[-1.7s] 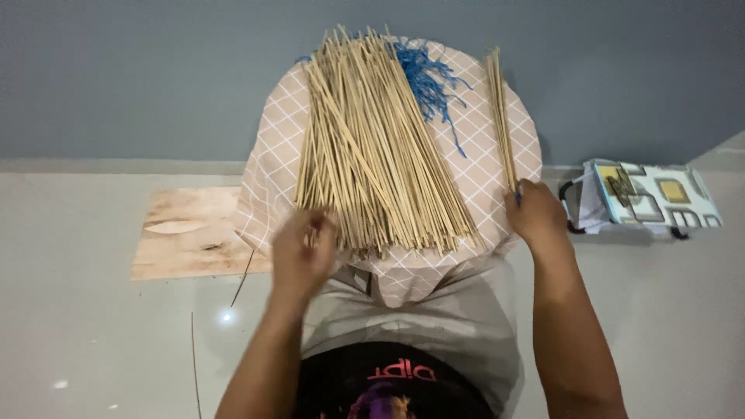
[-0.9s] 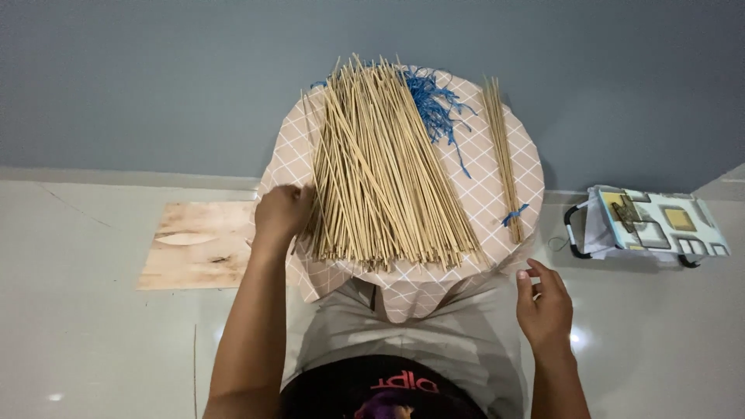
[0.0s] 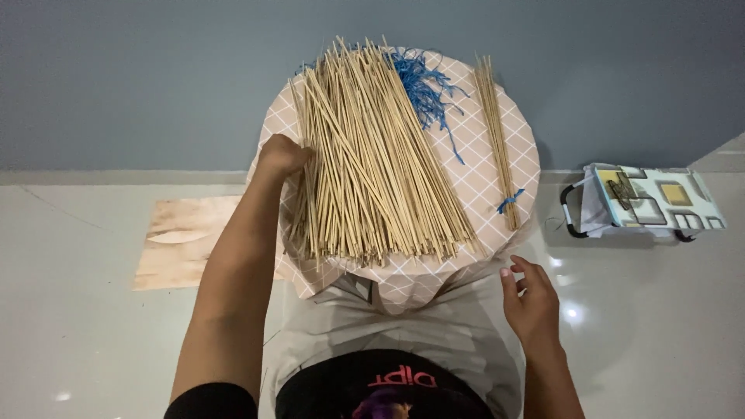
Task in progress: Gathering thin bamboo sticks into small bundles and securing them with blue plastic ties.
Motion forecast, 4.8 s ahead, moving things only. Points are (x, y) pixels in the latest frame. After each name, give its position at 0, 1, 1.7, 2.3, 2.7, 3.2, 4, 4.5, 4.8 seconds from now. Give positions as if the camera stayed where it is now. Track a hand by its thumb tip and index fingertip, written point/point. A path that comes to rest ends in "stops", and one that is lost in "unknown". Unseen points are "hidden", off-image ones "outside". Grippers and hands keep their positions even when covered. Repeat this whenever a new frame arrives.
small bamboo stick bundle: (302, 163) (299, 167) (340, 218) (385, 146) (403, 147) (478, 170) (545, 172) (587, 134) (583, 100)
left hand: (308, 156)/(293, 161) (295, 155)/(318, 153) (380, 330)/(395, 323) (376, 281)/(393, 281) (377, 282)/(392, 280) (397, 306)/(407, 307) (406, 314)/(392, 259) (283, 203)/(273, 212) (290, 221)/(287, 215)
right hand: (505, 273)/(512, 260) (468, 275)/(458, 264) (393, 357)/(396, 368) (424, 283)/(419, 265) (435, 260)/(425, 258) (415, 274)/(405, 271) (428, 261)/(412, 266) (517, 160)/(498, 193) (506, 169)/(490, 193)

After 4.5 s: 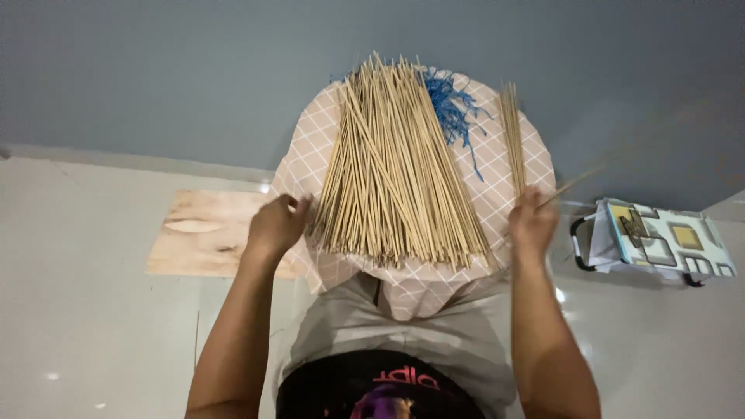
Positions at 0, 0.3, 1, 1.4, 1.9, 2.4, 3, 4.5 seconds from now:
small bamboo stick bundle: (605, 166) (604, 135) (634, 172) (557, 185) (584, 216) (630, 182) (616, 156) (563, 135)
left hand: (308, 203)/(296, 211) (312, 220)/(309, 215) (242, 239)/(250, 242) (405, 295)/(404, 299) (409, 292)/(415, 297) (367, 230)/(363, 222) (316, 214)/(310, 214) (386, 258)/(396, 256)
right hand: (536, 184)/(514, 214) (524, 193)/(506, 214) (552, 201)/(527, 218) (432, 270)/(413, 267) (473, 266)/(454, 239) (574, 188)/(546, 193) (526, 206)/(504, 216) (456, 218)/(439, 212)

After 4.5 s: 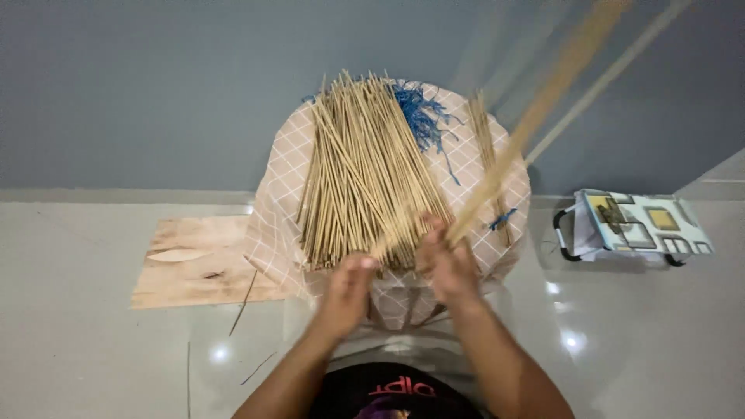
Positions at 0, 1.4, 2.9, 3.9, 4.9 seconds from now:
small bamboo stick bundle: (524, 134) (551, 160) (552, 126) (563, 126) (586, 222)
left hand: (369, 267)/(380, 264) (405, 293)/(414, 268) (309, 204)/(300, 191) (294, 228)/(304, 221) (376, 259)/(372, 241)
right hand: (433, 222)/(417, 217) (426, 247)/(422, 261) (491, 201)/(485, 225) (499, 200)/(482, 220) (544, 233)/(516, 224)

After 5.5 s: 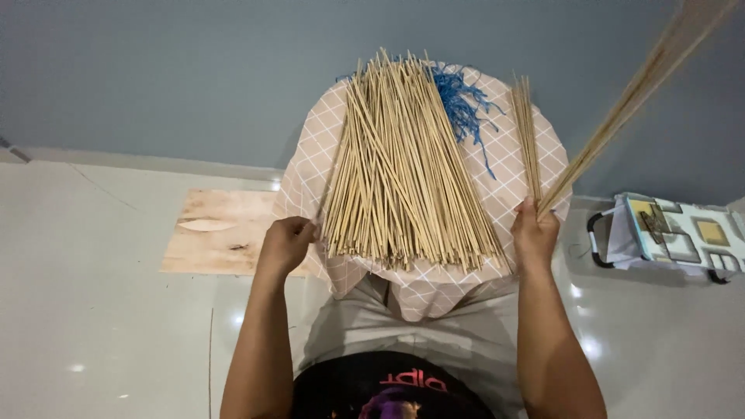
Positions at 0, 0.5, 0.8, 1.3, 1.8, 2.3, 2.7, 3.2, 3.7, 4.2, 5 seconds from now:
small bamboo stick bundle: (619, 114) (650, 137) (599, 153) (408, 186) (248, 179) (225, 208) (312, 169) (300, 298) (315, 261) (324, 257) (374, 272)
blue plastic tie: (485, 161) (485, 161) (485, 161) (485, 161) (485, 161) (485, 161) (485, 161) (485, 161) (488, 155) (518, 91) (456, 236)
left hand: (313, 229)/(314, 231) (319, 245)/(325, 242) (438, 301)/(438, 292) (429, 275)/(432, 260) (364, 233)/(362, 259) (382, 283)/(368, 309) (393, 297)/(371, 226) (398, 291)/(388, 284) (372, 252)/(358, 248) (388, 246)/(375, 240) (463, 261)/(480, 246)
right hand: (534, 199)/(517, 214) (540, 196)/(516, 205) (456, 259)/(443, 268) (378, 328)/(381, 320) (402, 305)/(395, 295) (407, 325)/(410, 337) (424, 313)/(429, 329) (416, 282)/(423, 274) (480, 144)/(488, 146) (540, 109)/(534, 100) (490, 287)/(479, 276)

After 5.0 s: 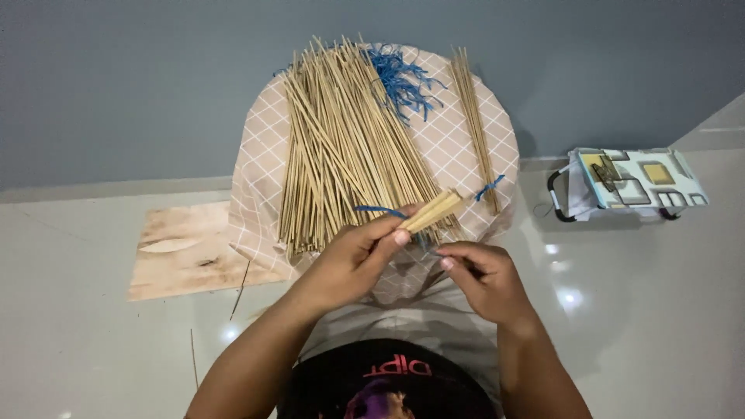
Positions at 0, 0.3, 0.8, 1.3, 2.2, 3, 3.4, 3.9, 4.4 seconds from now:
small bamboo stick bundle: (320, 268) (342, 264) (313, 313) (306, 297) (312, 190) (395, 167) (386, 178) (390, 181) (388, 193)
blue plastic tie: (402, 216) (437, 244) (411, 294) (429, 304) hidden (440, 245) (419, 238) (425, 250) (415, 263)
left hand: (408, 242)/(425, 223) (411, 238)/(430, 205) (414, 274)/(417, 257) (421, 313)/(431, 298) (425, 290)/(438, 277) (420, 258)/(433, 247) (416, 247)/(416, 242) (413, 252)/(417, 245) (405, 266)/(406, 245)
right hand: (448, 262)/(436, 253) (460, 290)/(453, 272) (428, 261)/(425, 253) (454, 298)/(450, 298) (424, 308)/(423, 302) (433, 262)/(432, 251) (422, 256)/(426, 240) (423, 255)/(421, 243) (418, 264)/(414, 262)

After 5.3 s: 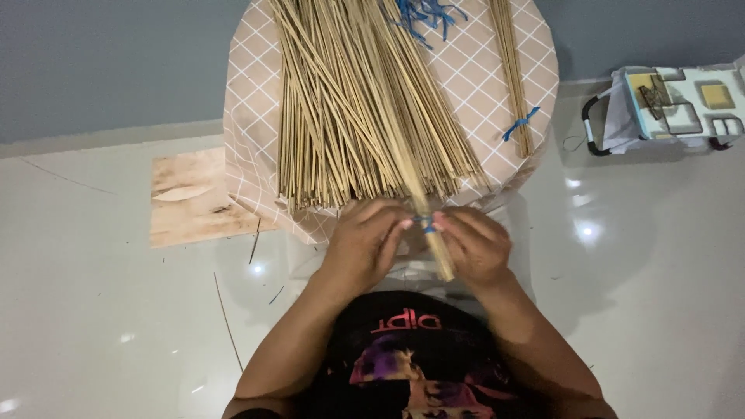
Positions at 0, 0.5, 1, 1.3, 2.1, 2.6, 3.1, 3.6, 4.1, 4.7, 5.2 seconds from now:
small bamboo stick bundle: (402, 140) (400, 132) (387, 148) (387, 136) outside (533, 58) (514, 61) (498, 65) stops
blue plastic tie: (427, 223) (438, 214) (425, 249) (438, 206) (469, 106) (484, 114) (499, 123) (515, 131) stops
few thin bamboo sticks: hidden hidden hidden hidden hidden hidden hidden (317, 101) (317, 106) (370, 99) (337, 117)
left hand: (405, 223)/(414, 220) (403, 229)/(404, 229) (419, 215)/(417, 217) (440, 238)/(434, 222) (308, 183)/(306, 173) (303, 187)/(301, 176) (304, 170)/(302, 164) (330, 74)/(312, 100) (319, 86)/(315, 95) (375, 158)/(395, 153) (355, 174)/(365, 155)
right hand: (441, 219)/(438, 216) (469, 203)/(464, 206) (432, 249)/(449, 237) (429, 256)/(425, 215) (489, 105)/(494, 96) (547, 131)/(547, 115) (522, 125)/(525, 116) (532, 173)/(533, 161) (495, 170)/(510, 146) (384, 243)/(374, 234) (403, 233)/(388, 234)

